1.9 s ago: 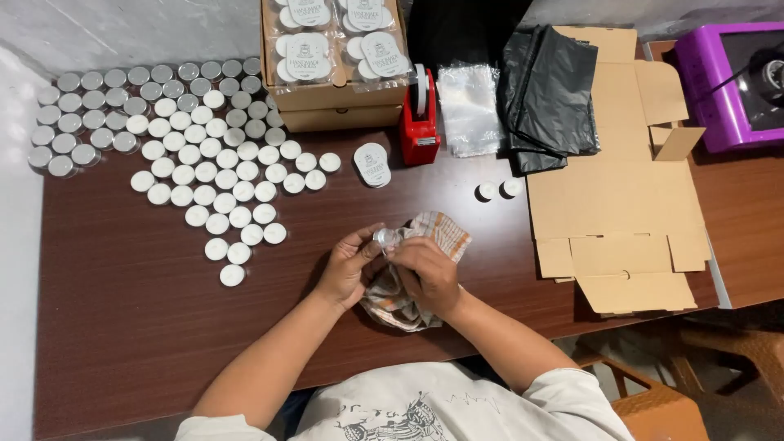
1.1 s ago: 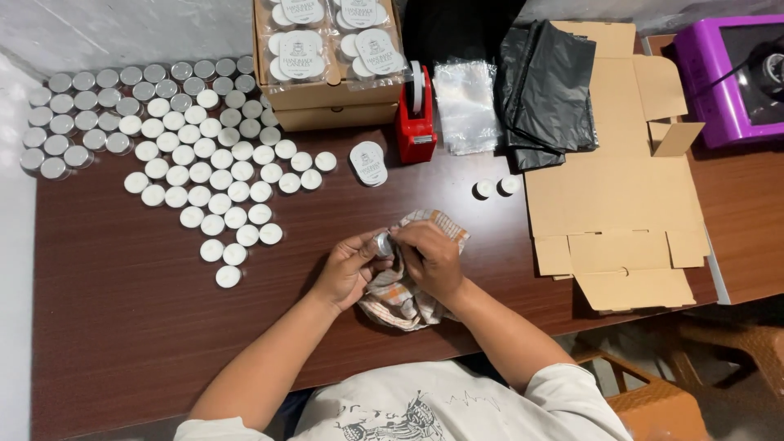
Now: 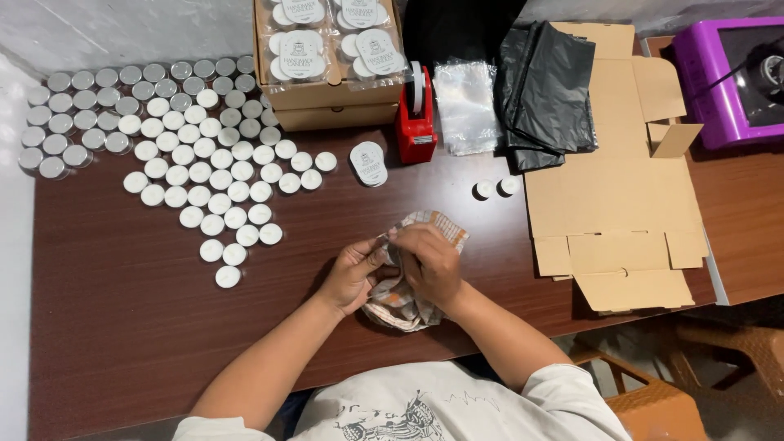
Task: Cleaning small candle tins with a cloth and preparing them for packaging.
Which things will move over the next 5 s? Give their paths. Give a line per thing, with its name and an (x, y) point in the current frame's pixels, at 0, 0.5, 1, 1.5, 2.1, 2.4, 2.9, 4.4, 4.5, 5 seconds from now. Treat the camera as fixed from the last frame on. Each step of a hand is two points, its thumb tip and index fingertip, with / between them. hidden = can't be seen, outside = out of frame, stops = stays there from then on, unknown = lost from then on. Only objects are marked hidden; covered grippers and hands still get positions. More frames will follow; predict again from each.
small white candle in silver tin: (386, 251) (384, 246) (377, 236) (374, 233) (372, 232) (374, 238) (368, 231) (378, 241) (377, 240) (370, 234)
left hand: (386, 250)/(396, 238) (380, 247)/(386, 228) (374, 240)/(378, 223) (370, 238)/(373, 219) (370, 236)/(371, 219) (378, 241)/(377, 221) (369, 234)/(369, 216) (388, 244)/(387, 229) (381, 238)/(384, 226) (371, 236)/(372, 218)
right hand: (399, 240)/(388, 241) (398, 245)/(390, 246) (378, 264)/(371, 246) (379, 269)/(376, 241) (372, 281)/(370, 245) (376, 272)/(373, 236) (379, 272)/(376, 235) (373, 281)/(379, 223) (370, 299)/(375, 239) (375, 291)/(379, 228)

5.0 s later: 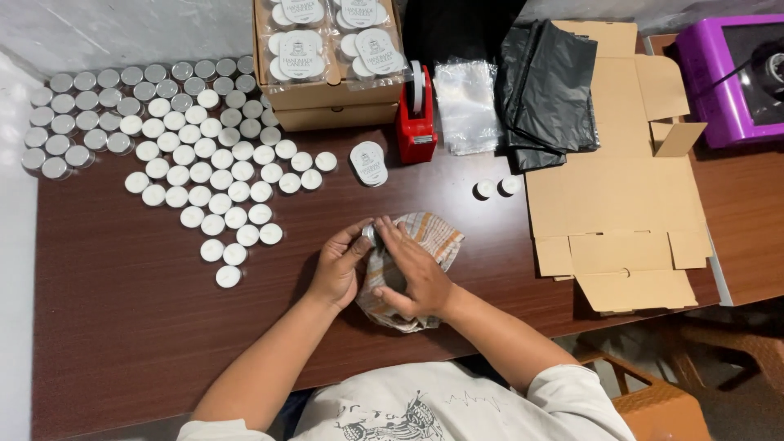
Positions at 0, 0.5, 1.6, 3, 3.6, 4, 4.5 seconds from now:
small white candle in silver tin: (369, 234) hidden (366, 236) (387, 254) stops
left hand: (370, 235)/(371, 218) (382, 243)/(383, 228) (354, 235)/(367, 219) (393, 271)/(389, 240) (389, 273)/(383, 237) stops
right hand: (374, 291)/(378, 227) (368, 300)/(373, 230) (397, 248)/(401, 222) (390, 264)/(384, 260) (396, 275)/(390, 249) (400, 249)/(393, 243) (391, 263)/(384, 260)

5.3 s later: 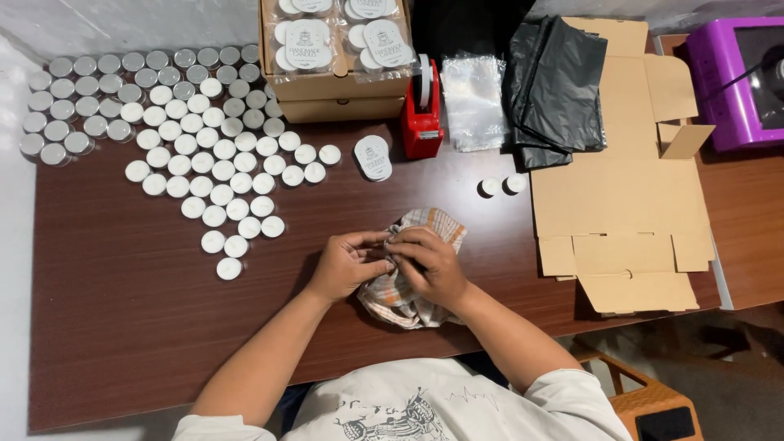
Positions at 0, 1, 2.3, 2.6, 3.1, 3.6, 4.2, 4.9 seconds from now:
small white candle in silver tin: (390, 251) (382, 237) (383, 234) (386, 236) stops
left hand: (393, 268)/(389, 232) (388, 247)/(386, 221) (383, 241)/(384, 218) (384, 240)/(391, 222) (395, 246)/(401, 230) (383, 236)/(392, 224) stops
right hand: (394, 253)/(386, 247) (401, 248)/(394, 239) (395, 248)/(390, 239) (393, 250)/(386, 246) (403, 236)/(398, 231) (393, 250)/(388, 248) (392, 251)/(390, 238) (392, 252)/(387, 252)

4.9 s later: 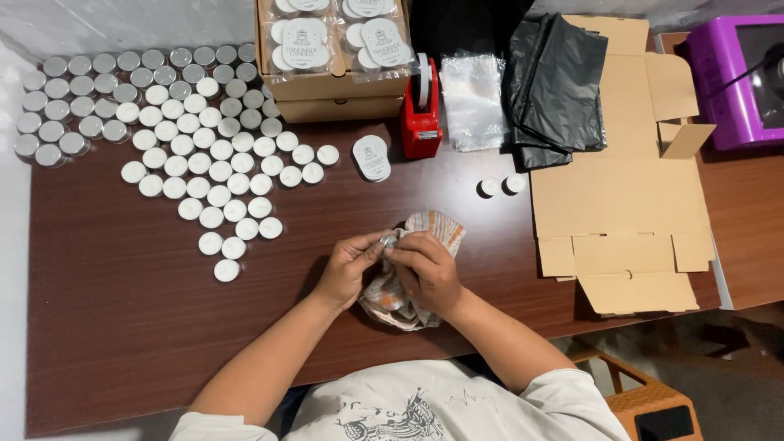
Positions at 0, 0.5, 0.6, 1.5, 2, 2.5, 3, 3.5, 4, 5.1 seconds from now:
small white candle in silver tin: (387, 243) (386, 245) (389, 250) (397, 253) (402, 243) (463, 196) (457, 187) stops
small white candle in silver tin: (271, 227) (271, 227) (271, 227) (271, 227) (271, 227) (271, 227) (271, 227) (268, 228) (307, 228) (377, 243)
left hand: (383, 240)/(394, 229) (381, 241)/(390, 226) (392, 246)/(398, 231) (393, 247)/(398, 234) (401, 266)/(397, 225) (410, 284)/(408, 245) (380, 254)/(380, 230) (272, 244)/(269, 225) (309, 235)/(308, 230) (384, 250)/(381, 232)
right hand: (391, 253)/(385, 253) (398, 238)/(393, 235) (397, 238)/(391, 235) (390, 264)/(386, 241) (400, 255)/(403, 236) (461, 204)/(466, 195) (414, 244)/(412, 221) (391, 258)/(391, 251) (402, 254)/(404, 252) (387, 258)/(380, 252)

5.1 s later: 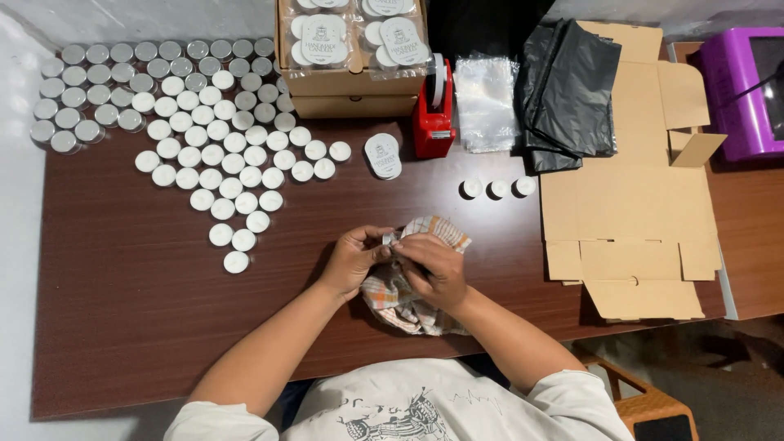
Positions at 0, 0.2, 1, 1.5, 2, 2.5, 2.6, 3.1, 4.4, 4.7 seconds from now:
small white candle in silver tin: (388, 241) (392, 247) (390, 240) (395, 246) (392, 246) (396, 249) (396, 249) (391, 247) (376, 230) (380, 229)
left hand: (395, 248)/(391, 230) (399, 250)/(394, 232) (387, 231)/(394, 226) (398, 245)/(398, 233) (395, 250)/(390, 226) (401, 261)/(393, 225) (402, 259)/(394, 225) (400, 262)/(392, 228) (373, 230)/(377, 212) (376, 231)/(382, 215)
right hand: (398, 256)/(392, 250) (404, 241)/(396, 236) (392, 253)/(385, 249) (405, 239)/(398, 236) (400, 251)/(392, 251) (406, 241)/(397, 238) (404, 247)/(396, 244) (402, 250)/(391, 249) (387, 276)/(383, 241) (382, 281)/(377, 245)

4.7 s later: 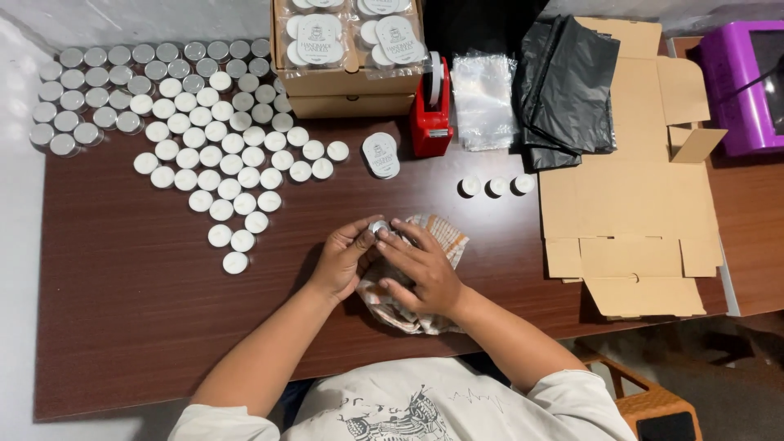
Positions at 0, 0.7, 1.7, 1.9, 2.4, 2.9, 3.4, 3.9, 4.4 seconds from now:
small white candle in silver tin: (377, 228) (385, 237) (391, 241) (389, 237) (394, 245) (395, 246) (395, 247) (395, 243) (390, 240)
left hand: (373, 231)/(380, 214) (375, 233)/(389, 221) (389, 239)/(395, 226) (387, 236)/(393, 224) (397, 246)/(399, 228) (399, 251)/(398, 229) (401, 256)/(399, 230) (398, 251)/(394, 224) (394, 246)/(392, 219)
right hand: (380, 281)/(375, 244) (408, 242)/(405, 224) (402, 238)/(398, 233) (396, 250)/(394, 244) (403, 244)/(399, 239) (404, 235)/(398, 232) (401, 247)/(394, 248) (407, 236)/(399, 233) (399, 245)/(390, 244)

